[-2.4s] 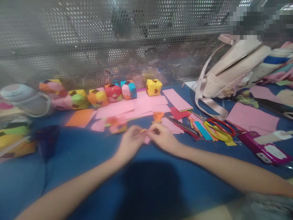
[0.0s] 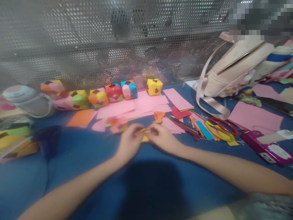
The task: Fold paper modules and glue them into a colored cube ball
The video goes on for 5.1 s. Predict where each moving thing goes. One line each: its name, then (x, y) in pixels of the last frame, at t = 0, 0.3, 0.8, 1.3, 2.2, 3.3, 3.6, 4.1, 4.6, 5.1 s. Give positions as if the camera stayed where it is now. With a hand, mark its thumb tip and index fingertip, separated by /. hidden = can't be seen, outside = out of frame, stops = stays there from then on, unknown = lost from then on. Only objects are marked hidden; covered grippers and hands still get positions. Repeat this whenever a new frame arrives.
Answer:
yellow folded paper module: (145, 136) (144, 135) (146, 137) (144, 135) (143, 131) (111, 204) outside (101, 157) (125, 149) (126, 150)
dark blue hot glue gun: (49, 141) (49, 141) (49, 141) (49, 141) (49, 141) (26, 155) (38, 147) (135, 140) (141, 152) (141, 153)
left hand: (143, 132)/(144, 128) (143, 130)/(146, 126) (143, 133)/(147, 130) (142, 133)/(145, 132) (140, 130)/(141, 129) (105, 197)/(107, 194) outside/(99, 217) (101, 157)/(101, 155) (127, 143)/(125, 145) (128, 145)/(126, 146)
right hand: (146, 133)/(147, 134) (147, 132)/(150, 133) (149, 132)/(152, 136) (147, 132)/(148, 131) (146, 130)/(151, 134) (28, 161)/(42, 157) (54, 150)/(53, 153) (130, 151)/(131, 150) (143, 158)/(141, 155) (144, 158)/(143, 157)

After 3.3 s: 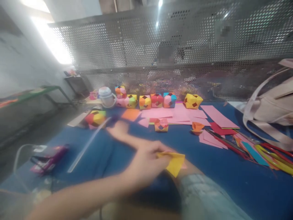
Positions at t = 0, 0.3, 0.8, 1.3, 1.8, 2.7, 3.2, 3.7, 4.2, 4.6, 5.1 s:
yellow folded paper module: (174, 163) (166, 170) (154, 139) (167, 141) (167, 143) stops
dark blue hot glue gun: (111, 123) (117, 121) (183, 134) (185, 146) (183, 148) (183, 148) (183, 147) (183, 148) (184, 145) stops
left hand: (169, 158)/(171, 157) (167, 169)/(165, 168) (154, 138)/(153, 138) (169, 137)/(167, 139) (169, 139)/(167, 140) stops
right hand: (107, 129)/(112, 129) (119, 127)/(118, 129) (178, 141)/(177, 141) (185, 152)/(183, 149) (184, 154)/(183, 152) (185, 154)/(184, 153) (185, 153)/(184, 153) (185, 153)/(185, 153) (185, 150)/(187, 152) stops

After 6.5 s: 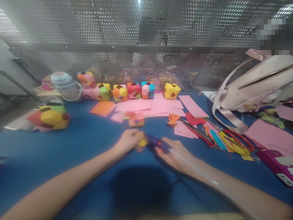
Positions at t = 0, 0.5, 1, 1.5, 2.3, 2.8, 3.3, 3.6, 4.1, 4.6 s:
yellow folded paper module: (142, 142) (142, 142) (143, 142) (142, 139) (147, 145) (152, 154) (152, 154) (151, 154) (153, 157) (154, 163)
dark blue hot glue gun: (158, 144) (158, 144) (159, 143) (166, 136) (165, 130) stops
left hand: (142, 139)/(142, 140) (144, 138)/(142, 140) (143, 139)/(142, 141) (141, 138)/(142, 138) (148, 144)/(148, 142) (154, 150)/(153, 150) (151, 148)/(148, 151) (152, 148)/(149, 151) (156, 150)/(154, 153) (151, 153)/(151, 157)
right hand: (159, 148)/(161, 150) (159, 149)/(161, 151) (159, 148)/(162, 150) (163, 140)/(162, 141) (168, 154)/(176, 161) (154, 148)/(154, 150) (155, 150)/(154, 149) (158, 150)/(156, 154) (157, 152)/(156, 154) (155, 151)/(155, 156)

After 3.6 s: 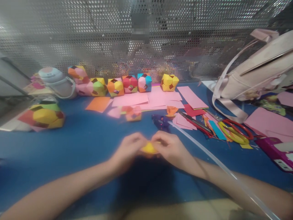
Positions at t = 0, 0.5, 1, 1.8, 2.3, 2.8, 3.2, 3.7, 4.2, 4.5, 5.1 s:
yellow folded paper module: (149, 149) (150, 151) (151, 156) (148, 146) (140, 133) stops
dark blue hot glue gun: (161, 122) (161, 122) (161, 122) (161, 122) (163, 123) (158, 136) (157, 137) (157, 138) (157, 138) (156, 137) (161, 123)
left hand: (149, 142)/(147, 146) (153, 144)/(151, 147) (148, 147)/(149, 151) (148, 139)/(145, 142) (139, 132)/(135, 133) (138, 132)/(137, 131) (139, 133)/(140, 131) (139, 133)/(140, 131) (139, 134)/(140, 131) (139, 134)/(141, 131) (139, 133)/(137, 131)
right hand: (155, 144)/(153, 148) (154, 145)/(153, 148) (153, 145)/(153, 150) (154, 140)/(153, 141) (162, 130)/(164, 127) (158, 140)/(158, 141) (158, 142)/(158, 142) (159, 142)/(159, 143) (159, 141)/(160, 143) (159, 141)/(161, 143) (160, 128)/(161, 128)

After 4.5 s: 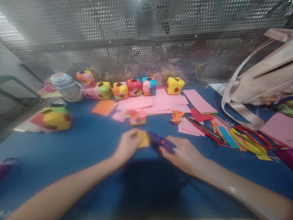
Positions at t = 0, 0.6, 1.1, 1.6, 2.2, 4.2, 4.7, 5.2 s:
yellow folded paper module: (143, 139) (143, 139) (147, 146) (152, 152) (154, 156) hidden (142, 138) (144, 140)
dark blue hot glue gun: (162, 143) (167, 128) (167, 129) (167, 129) (167, 129) (167, 129) (166, 140) (162, 143)
left hand: (143, 138)/(145, 136) (144, 138)/(142, 136) (148, 144)/(143, 143) (150, 146)/(149, 148) (153, 146)/(151, 150) unknown
right hand: (164, 147)/(166, 149) (166, 133)/(166, 132) (160, 151)/(164, 153) (155, 148)/(155, 146) (160, 148)/(156, 151) (172, 148)/(182, 151) (164, 144)/(164, 144) (164, 148)/(165, 150)

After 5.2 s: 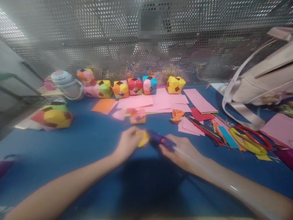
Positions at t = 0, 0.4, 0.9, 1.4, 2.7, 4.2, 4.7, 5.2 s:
yellow folded paper module: (143, 138) (143, 139) (144, 139) (145, 141) (154, 157) (151, 153) (150, 154) (150, 152)
dark blue hot glue gun: (162, 141) (160, 142) (161, 142) (167, 127) stops
left hand: (144, 133)/(142, 136) (144, 133)/(143, 137) (144, 133)/(143, 137) (145, 134)/(143, 136) (153, 145)/(152, 149) (151, 143)/(152, 145) (151, 142)/(154, 148) (150, 148)/(153, 148)
right hand: (163, 146)/(164, 148) (163, 147)/(165, 149) (163, 147)/(166, 149) (165, 133)/(166, 133) (160, 149)/(154, 152) (155, 146)/(162, 156) (155, 148)/(163, 158) (154, 149)/(155, 156)

